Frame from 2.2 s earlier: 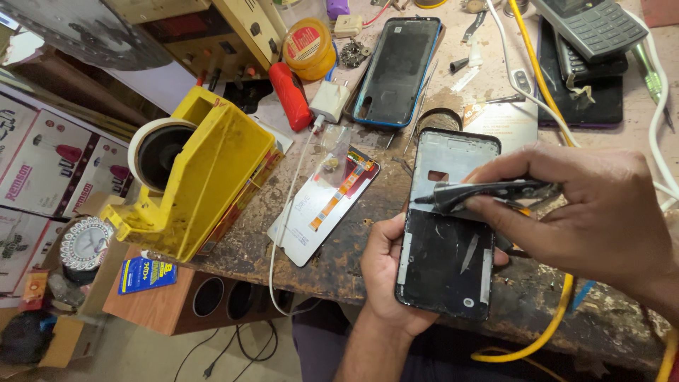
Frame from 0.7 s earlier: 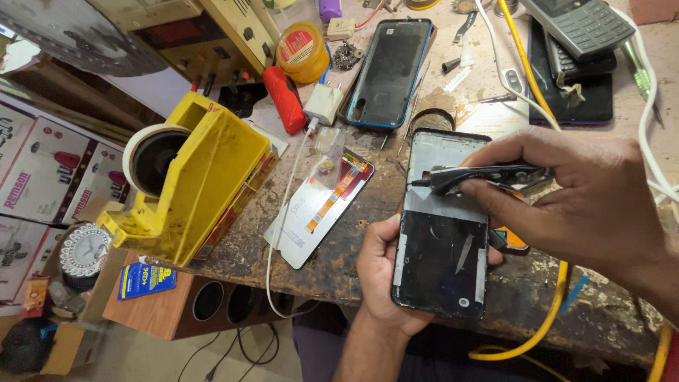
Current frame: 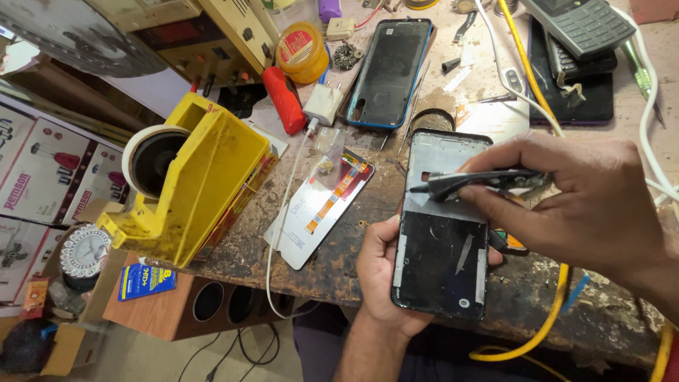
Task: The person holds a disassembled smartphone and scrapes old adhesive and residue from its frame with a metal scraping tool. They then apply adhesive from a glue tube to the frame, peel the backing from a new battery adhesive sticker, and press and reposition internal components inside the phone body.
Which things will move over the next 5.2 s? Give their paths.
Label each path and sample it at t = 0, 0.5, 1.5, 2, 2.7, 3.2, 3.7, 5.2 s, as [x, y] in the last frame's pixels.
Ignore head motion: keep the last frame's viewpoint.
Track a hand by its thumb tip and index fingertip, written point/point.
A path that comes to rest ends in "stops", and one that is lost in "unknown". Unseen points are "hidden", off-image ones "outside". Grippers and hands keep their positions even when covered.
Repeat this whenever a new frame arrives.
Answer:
black glue tube: [483, 183] [482, 186] [487, 166] [486, 169] [484, 168] [491, 158] stops
right hand: [474, 196]/[478, 168] [473, 195]/[477, 166] [474, 179]/[482, 154] [472, 183]/[478, 157] [473, 183]/[481, 157] [478, 170]/[488, 146] [472, 177]/[479, 153] [473, 168]/[483, 144]

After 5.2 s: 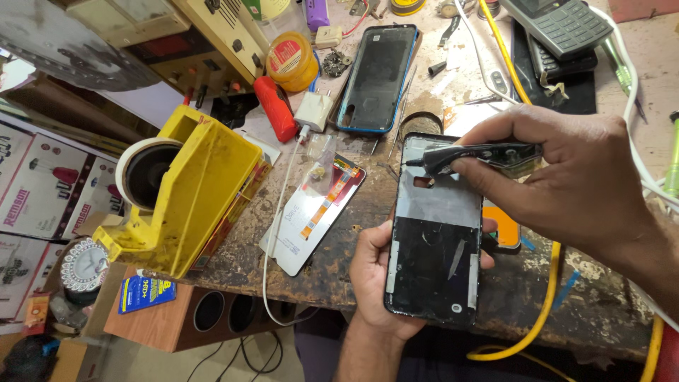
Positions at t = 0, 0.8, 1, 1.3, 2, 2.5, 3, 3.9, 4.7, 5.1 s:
black glue tube: [476, 158] [483, 136] [482, 138] [480, 146] [480, 145] [484, 136] [479, 140] [473, 163] [471, 187] [466, 210]
right hand: [464, 169]/[473, 145] [469, 147]/[479, 126] [466, 153]/[475, 130] [465, 158]/[473, 135] [465, 159]/[472, 134] [469, 147]/[480, 125] [462, 152]/[471, 129] [462, 175]/[471, 152] [463, 201]/[467, 175] [462, 225]/[462, 197]

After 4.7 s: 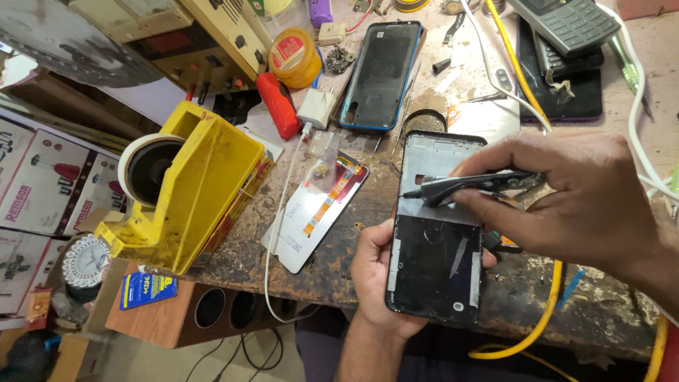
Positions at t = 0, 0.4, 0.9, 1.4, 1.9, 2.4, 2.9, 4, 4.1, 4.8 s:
black and silver phone frame: [436, 226] [436, 227] [438, 225] [437, 225] [437, 226] [437, 226] [437, 225] [440, 224] [440, 225] [421, 202]
black glue tube: [474, 186] [469, 208] [469, 231] [469, 229] [470, 224] [471, 219] [469, 242] [466, 257] [469, 249] [564, 101]
left hand: [390, 218]/[463, 206] [391, 217]/[465, 205] [389, 219]/[431, 206] [388, 223]/[435, 216] [386, 219]/[430, 213] [387, 217]/[439, 211] [387, 216]/[426, 209] [390, 220]/[430, 196] [390, 221]/[430, 200] [375, 219]/[433, 180]
right hand: [466, 199]/[471, 173] [464, 223]/[465, 195] [463, 248]/[463, 222] [462, 246]/[464, 221] [463, 243]/[462, 217] [463, 235]/[463, 208] [466, 257]/[462, 232] [464, 271]/[456, 243] [467, 263]/[462, 233] [542, 104]/[557, 81]

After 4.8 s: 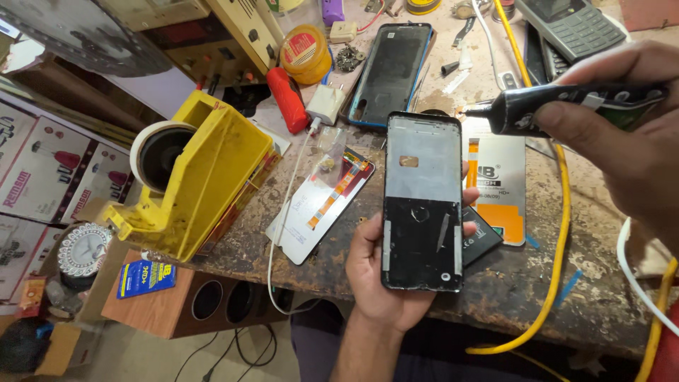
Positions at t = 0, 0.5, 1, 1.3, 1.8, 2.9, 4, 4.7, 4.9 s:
black and silver phone frame: [423, 202] [413, 201] [406, 211] [398, 210] stops
black glue tube: [568, 107] [551, 114] [563, 127] [527, 259] [526, 225] [515, 235] [510, 251] [507, 245] [516, 225]
left hand: [378, 216]/[436, 180] [362, 217]/[418, 188] [324, 212]/[392, 156] [325, 220]/[383, 160] [341, 222]/[383, 167] [343, 217]/[385, 162] [342, 220]/[389, 187] [340, 217]/[388, 179] [344, 223]/[383, 170]
right hand: [546, 110]/[562, 87] [532, 125]/[549, 104] [539, 140]/[554, 125] [510, 268]/[510, 235] [508, 232]/[508, 210] [499, 241]/[497, 219] [493, 261]/[493, 237] [493, 250]/[496, 225] [498, 239]/[497, 215]

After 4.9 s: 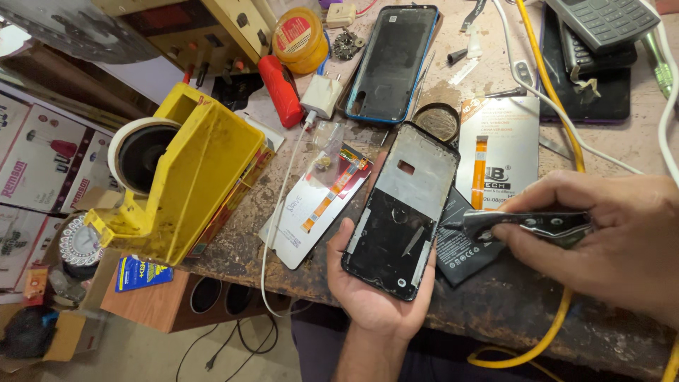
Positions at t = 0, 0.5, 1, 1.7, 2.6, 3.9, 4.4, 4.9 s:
black glue tube: [523, 225] [517, 233] [517, 231] [525, 212] [555, 168] [557, 163] [561, 158] [562, 159]
right hand: [503, 239]/[504, 214] [502, 242]/[506, 216] [499, 241]/[500, 216] [511, 215]/[508, 194] [536, 170]/[547, 157] [538, 164]/[548, 153] [537, 159]/[547, 147] [538, 158]/[549, 146]

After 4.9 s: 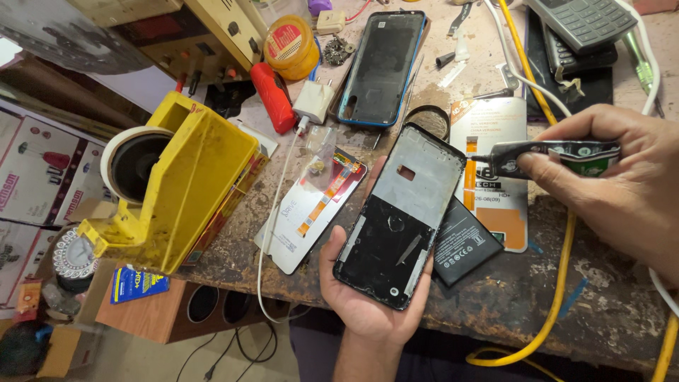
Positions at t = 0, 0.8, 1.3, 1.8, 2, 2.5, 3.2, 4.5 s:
black and silver phone frame: [399, 216] [402, 217] [400, 216] [388, 217] [360, 223] [343, 248] [368, 239] [400, 233]
black glue tube: [552, 157] [554, 154] [554, 157] [574, 128] [623, 96] [628, 153] [675, 161] [675, 161]
silver replacement screen with orange sticker: [489, 175] [489, 175] [489, 175] [489, 175] [489, 175] [489, 175] [489, 175] [600, 55]
left hand: [331, 230]/[382, 171] [335, 228]/[386, 163] [333, 230]/[382, 170] [320, 235]/[363, 170] [288, 245]/[341, 174] [269, 274]/[320, 208] [277, 257]/[339, 198] [285, 228]/[352, 213]
right hand: [529, 157]/[538, 145] [529, 153]/[539, 141] [532, 157]/[541, 145] [548, 130]/[572, 102] [608, 86]/[634, 62] [619, 123]/[657, 109] [556, 163]/[448, 149] [540, 162]/[553, 9]

